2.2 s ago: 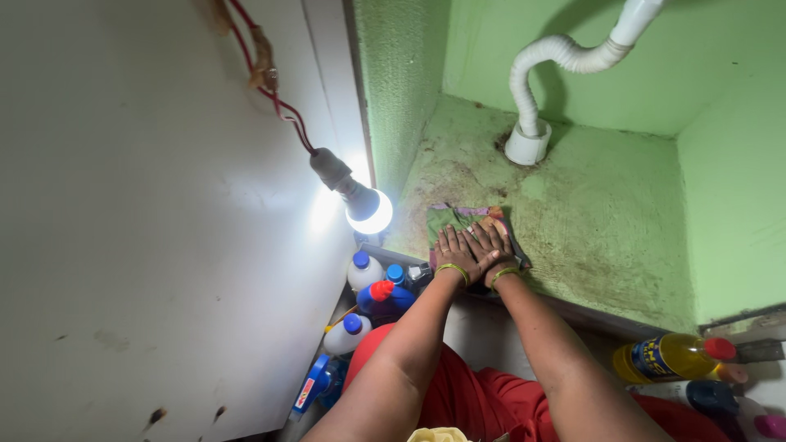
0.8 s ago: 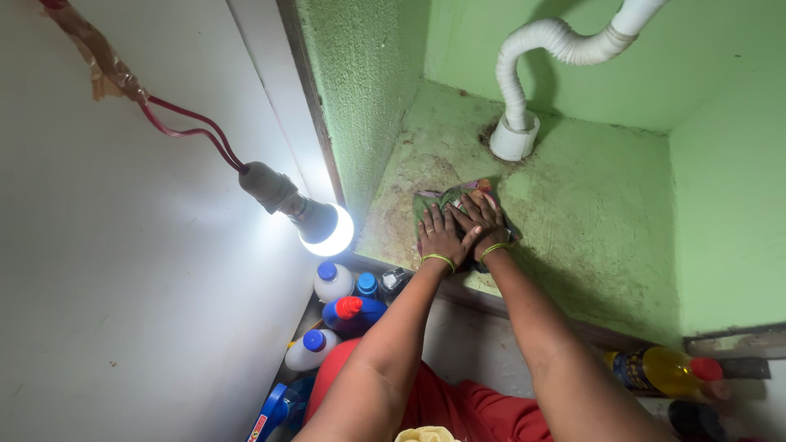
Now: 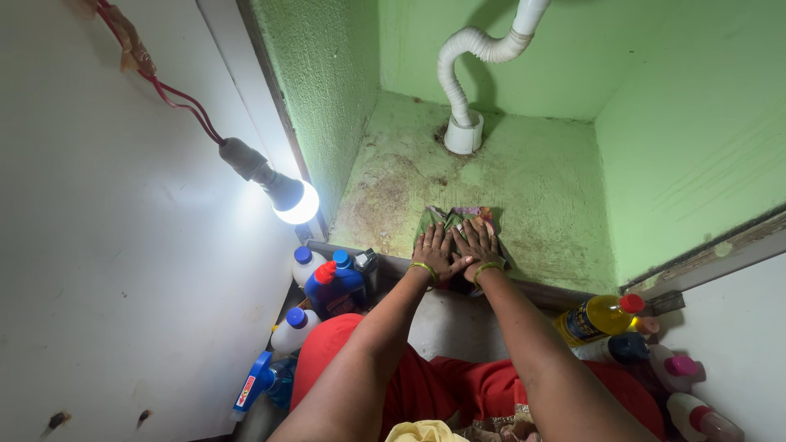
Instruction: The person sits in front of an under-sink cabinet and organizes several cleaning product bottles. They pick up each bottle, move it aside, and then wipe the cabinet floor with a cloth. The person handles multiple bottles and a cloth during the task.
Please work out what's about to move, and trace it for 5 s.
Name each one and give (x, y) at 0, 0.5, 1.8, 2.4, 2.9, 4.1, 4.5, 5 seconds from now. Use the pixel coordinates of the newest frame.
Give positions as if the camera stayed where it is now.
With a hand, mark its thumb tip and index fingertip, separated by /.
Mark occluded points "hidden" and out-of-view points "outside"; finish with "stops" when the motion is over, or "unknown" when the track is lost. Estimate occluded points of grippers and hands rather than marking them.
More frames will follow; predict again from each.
green and pink patterned cloth: (459, 237) (458, 236) (430, 222) (421, 206) (424, 202) (457, 206) (466, 233) (479, 220)
left hand: (470, 260)/(448, 227) (466, 258)/(446, 227) (459, 250)/(417, 223) (441, 225)/(409, 196) (443, 217)/(411, 194) (468, 224)/(446, 195) (476, 256)/(455, 223) (492, 238)/(467, 207)
right hand: (448, 253)/(454, 227) (445, 252)/(452, 226) (426, 244)/(414, 222) (418, 221)/(417, 196) (421, 222)/(420, 195) (446, 223)/(451, 198) (456, 252)/(461, 225) (468, 234)/(472, 210)

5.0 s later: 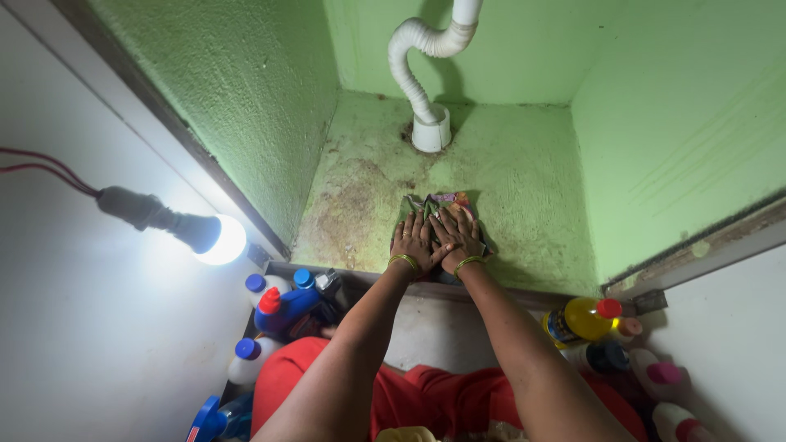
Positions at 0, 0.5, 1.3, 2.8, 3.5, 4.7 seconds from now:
green and pink patterned cloth: (440, 226) (475, 193) (481, 243) (489, 211) (534, 228) (468, 255)
left hand: (452, 246)/(427, 214) (485, 210)/(464, 183) (487, 269)/(471, 234) (502, 231)/(477, 199) (531, 244)/(520, 217) (471, 280)/(453, 245)
right hand: (430, 242)/(433, 215) (464, 206)/(470, 183) (468, 259)/(479, 232) (476, 226)/(483, 201) (517, 238)/(535, 217) (472, 297)/(468, 271)

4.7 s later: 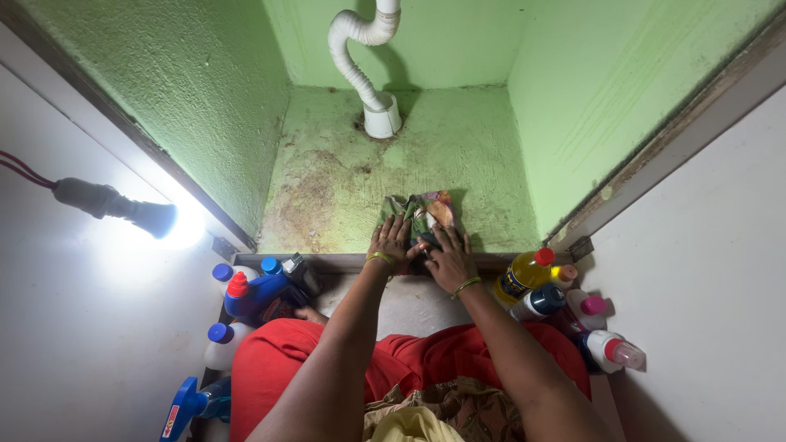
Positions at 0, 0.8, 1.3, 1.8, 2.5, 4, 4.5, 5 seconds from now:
green and pink patterned cloth: (420, 223) (450, 193) (504, 207) (504, 203) (468, 176) (412, 214) (399, 187) (373, 178)
left hand: (425, 245)/(407, 217) (450, 210)/(442, 189) (490, 218)/(500, 205) (491, 214)/(501, 200) (458, 188)/(461, 172) (409, 234)/(408, 211) (396, 203)/(394, 184) (369, 186)/(366, 168)
right hand: (428, 261)/(422, 238) (450, 216)/(449, 200) (486, 220)/(507, 214) (486, 215)/(509, 207) (457, 198)/(463, 179) (418, 236)/(418, 210) (400, 206)/(404, 181) (378, 191)/(376, 169)

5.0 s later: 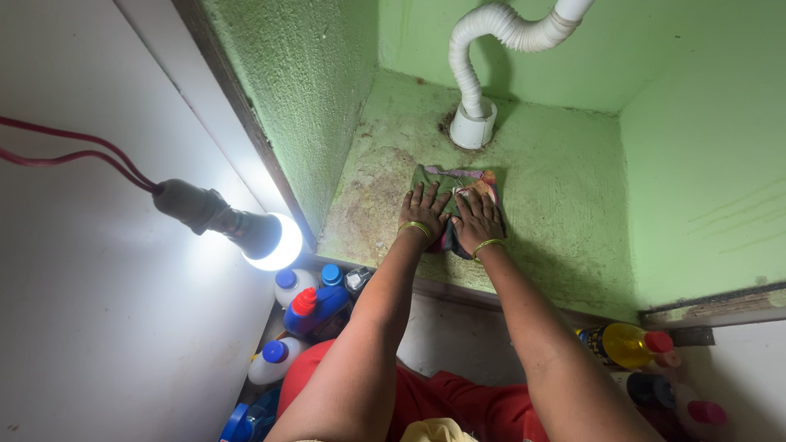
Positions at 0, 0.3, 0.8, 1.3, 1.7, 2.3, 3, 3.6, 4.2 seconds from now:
green and pink patterned cloth: (453, 204) (443, 217) (435, 249) (434, 237) (399, 207) (373, 214) (365, 213) (373, 214) (381, 241)
left hand: (448, 214)/(448, 191) (439, 229)/(435, 204) (432, 264)/(428, 235) (431, 253)/(426, 225) (397, 222)/(390, 198) (372, 237)/(350, 210) (361, 225)/(338, 204) (372, 228)/(344, 204) (396, 258)/(369, 239)
right hand: (454, 219)/(458, 193) (445, 237)/(446, 211) (437, 271)/(438, 242) (434, 259)/(437, 230) (401, 227)/(402, 200) (377, 242)/(373, 215) (374, 237)/(356, 216) (375, 237)/(370, 209) (393, 260)/(382, 237)

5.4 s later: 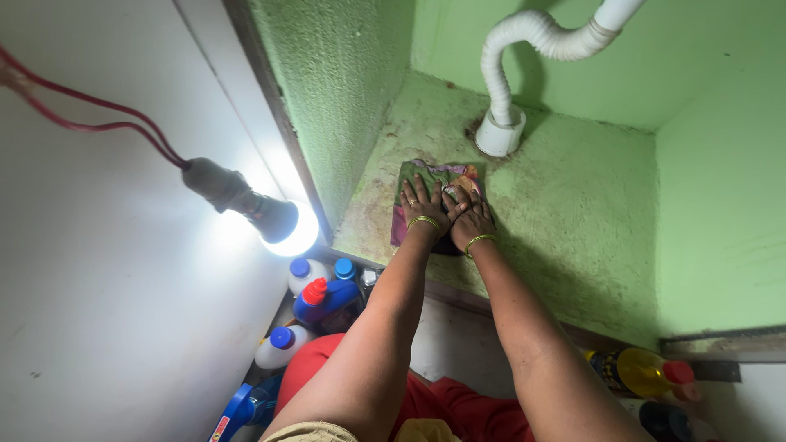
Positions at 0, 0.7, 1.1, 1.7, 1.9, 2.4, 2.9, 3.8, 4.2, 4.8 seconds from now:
green and pink patterned cloth: (438, 200) (467, 238) (468, 250) (477, 211) (481, 205) (516, 230) (510, 261) (502, 264) (506, 231) (542, 222)
left hand: (466, 207)/(437, 178) (492, 255)/(461, 219) (494, 267)/(461, 228) (500, 223)/(470, 192) (505, 214)/(474, 184) (537, 245)/(513, 209) (530, 279)/(506, 241) (525, 286)/(499, 246) (528, 246)/(502, 211) (567, 242)/(543, 206)
right hand: (448, 216)/(445, 191) (476, 262)/(471, 232) (477, 274)/(472, 243) (487, 233)/(478, 203) (490, 223)/(484, 196) (522, 251)/(521, 222) (516, 281)/(514, 252) (513, 292)/(504, 257) (517, 252)/(509, 222) (553, 245)/(548, 216)

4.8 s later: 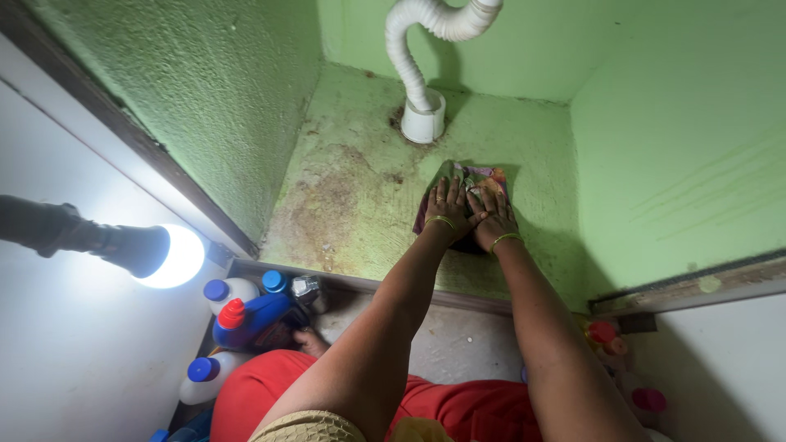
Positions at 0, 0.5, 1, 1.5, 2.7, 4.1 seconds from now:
green and pink patterned cloth: (463, 199) (468, 228) (459, 265) (450, 280) (451, 227) (432, 246)
left hand: (487, 216)/(463, 183) (488, 247)/(468, 211) (477, 291)/(455, 249) (466, 308)/(444, 262) (470, 246)/(446, 210) (448, 268)/(423, 230)
right hand: (476, 219)/(469, 192) (475, 248)/(474, 219) (469, 291)/(462, 257) (459, 306)/(454, 271) (452, 247)/(453, 217) (428, 264)/(435, 237)

